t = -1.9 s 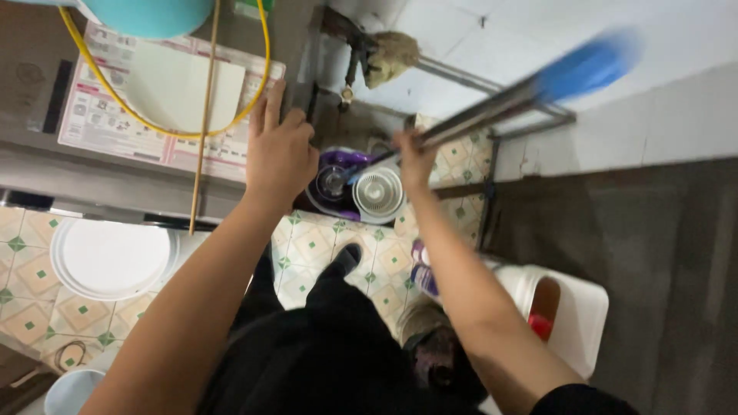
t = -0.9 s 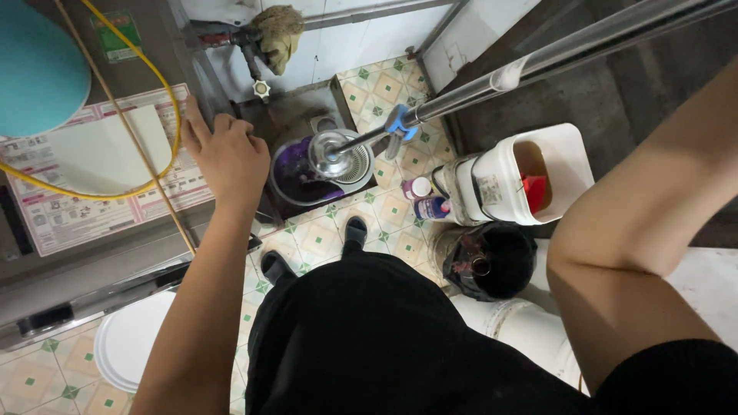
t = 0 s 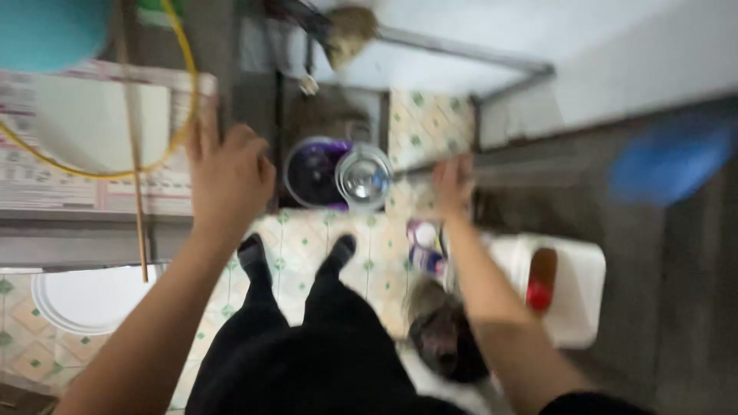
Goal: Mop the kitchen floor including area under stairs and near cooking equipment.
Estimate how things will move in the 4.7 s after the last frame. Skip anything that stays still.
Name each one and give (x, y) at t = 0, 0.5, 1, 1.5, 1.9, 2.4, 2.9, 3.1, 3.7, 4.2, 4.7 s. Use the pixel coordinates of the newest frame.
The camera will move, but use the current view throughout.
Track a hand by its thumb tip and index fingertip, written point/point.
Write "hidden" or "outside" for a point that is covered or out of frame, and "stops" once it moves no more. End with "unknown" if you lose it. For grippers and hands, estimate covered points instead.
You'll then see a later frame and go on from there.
spin mop with steel and blue handle: (473, 167) (510, 118) (454, 155) (479, 144) (520, 124) (465, 181) (529, 227) (492, 259) (459, 344) outside outside
left hand: (256, 157)/(258, 149) (262, 156)/(260, 154) (257, 151)/(254, 148) (256, 153)/(253, 149) (257, 153)/(255, 151) (259, 156)/(256, 155) (388, 200)/(378, 191) (417, 200)/(383, 204) (409, 249)/(401, 248) (388, 359)/(382, 363) outside
right hand: (460, 148)/(459, 149) (611, 63)/(579, 96) (438, 140)/(440, 145) (486, 119)/(485, 135) (533, 87)/(528, 110) (439, 167)/(443, 174) (563, 229)/(571, 236) (579, 283)/(586, 288) outside outside outside

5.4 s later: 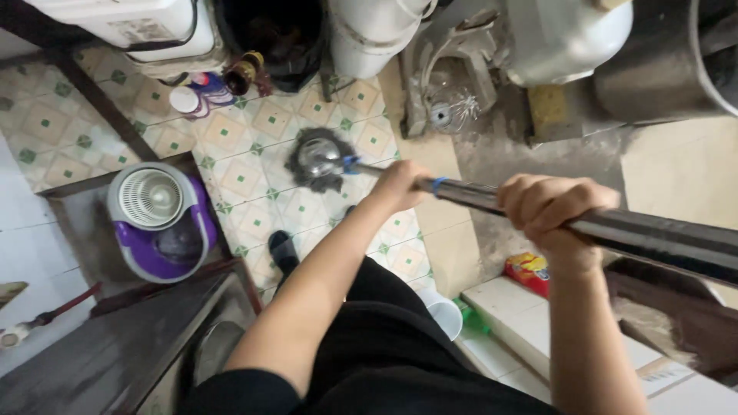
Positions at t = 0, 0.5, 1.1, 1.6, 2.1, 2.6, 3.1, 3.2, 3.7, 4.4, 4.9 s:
spin mop with steel and blue handle: (437, 186) (467, 251) (495, 269) (411, 264) (645, 285) (586, 341) (490, 357) (550, 357) (585, 370) outside (475, 400)
left hand: (423, 188)/(426, 186) (441, 248)/(446, 247) (484, 265)/(484, 261) (387, 257)/(390, 253) (598, 267)/(602, 263) (547, 311)/(542, 305) (457, 331)/(457, 327) (505, 328)/(508, 324) (560, 336)/(560, 331) (392, 368)/(396, 363) (455, 343)/(455, 340)
right hand: (549, 226)/(541, 223) (583, 307)/(591, 315) (552, 347)/(567, 354) (501, 310)/(513, 311) outside outside outside outside outside outside outside

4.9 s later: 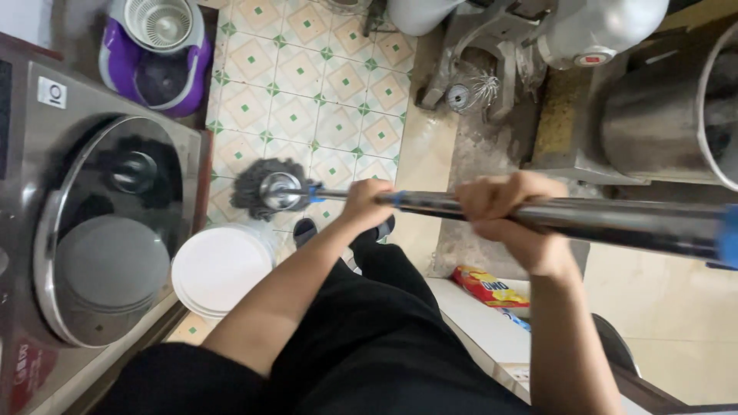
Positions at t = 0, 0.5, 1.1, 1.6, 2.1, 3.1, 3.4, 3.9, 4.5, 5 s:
spin mop with steel and blue handle: (398, 199) (505, 130) (589, 130) (618, 112) (685, 168) outside outside outside (622, 188) (526, 157)
left hand: (394, 198)/(396, 198) (474, 133)/(474, 127) (528, 139)/(530, 134) (548, 128)/(550, 126) (616, 179)/(613, 177) (687, 180)/(685, 180) (715, 133)/(714, 132) (697, 125)/(694, 124) (556, 189)/(557, 187) (478, 157)/(478, 155)
right hand: (473, 226)/(498, 219) (614, 136)/(648, 127) (707, 129)/(726, 126) outside outside outside outside outside outside (657, 150)/(682, 137)

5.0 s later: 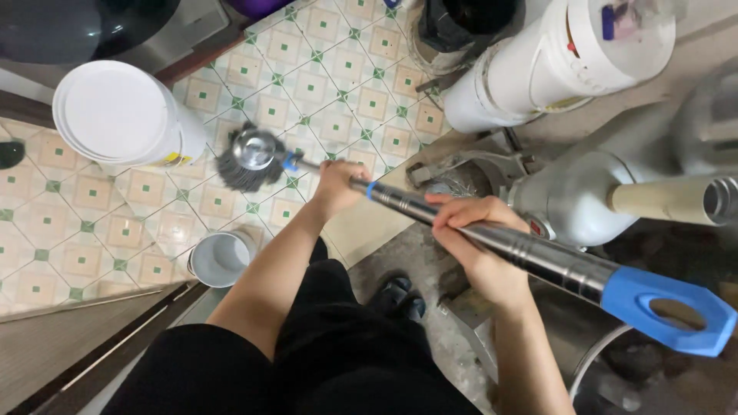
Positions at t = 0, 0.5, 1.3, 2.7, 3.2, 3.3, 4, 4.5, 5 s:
spin mop with steel and blue handle: (371, 189) (299, 126) outside outside outside outside outside outside outside
left hand: (363, 189)/(365, 187) (300, 123)/(302, 126) outside outside outside outside outside outside outside
right hand: (434, 230)/(454, 227) (337, 158)/(346, 154) outside unknown

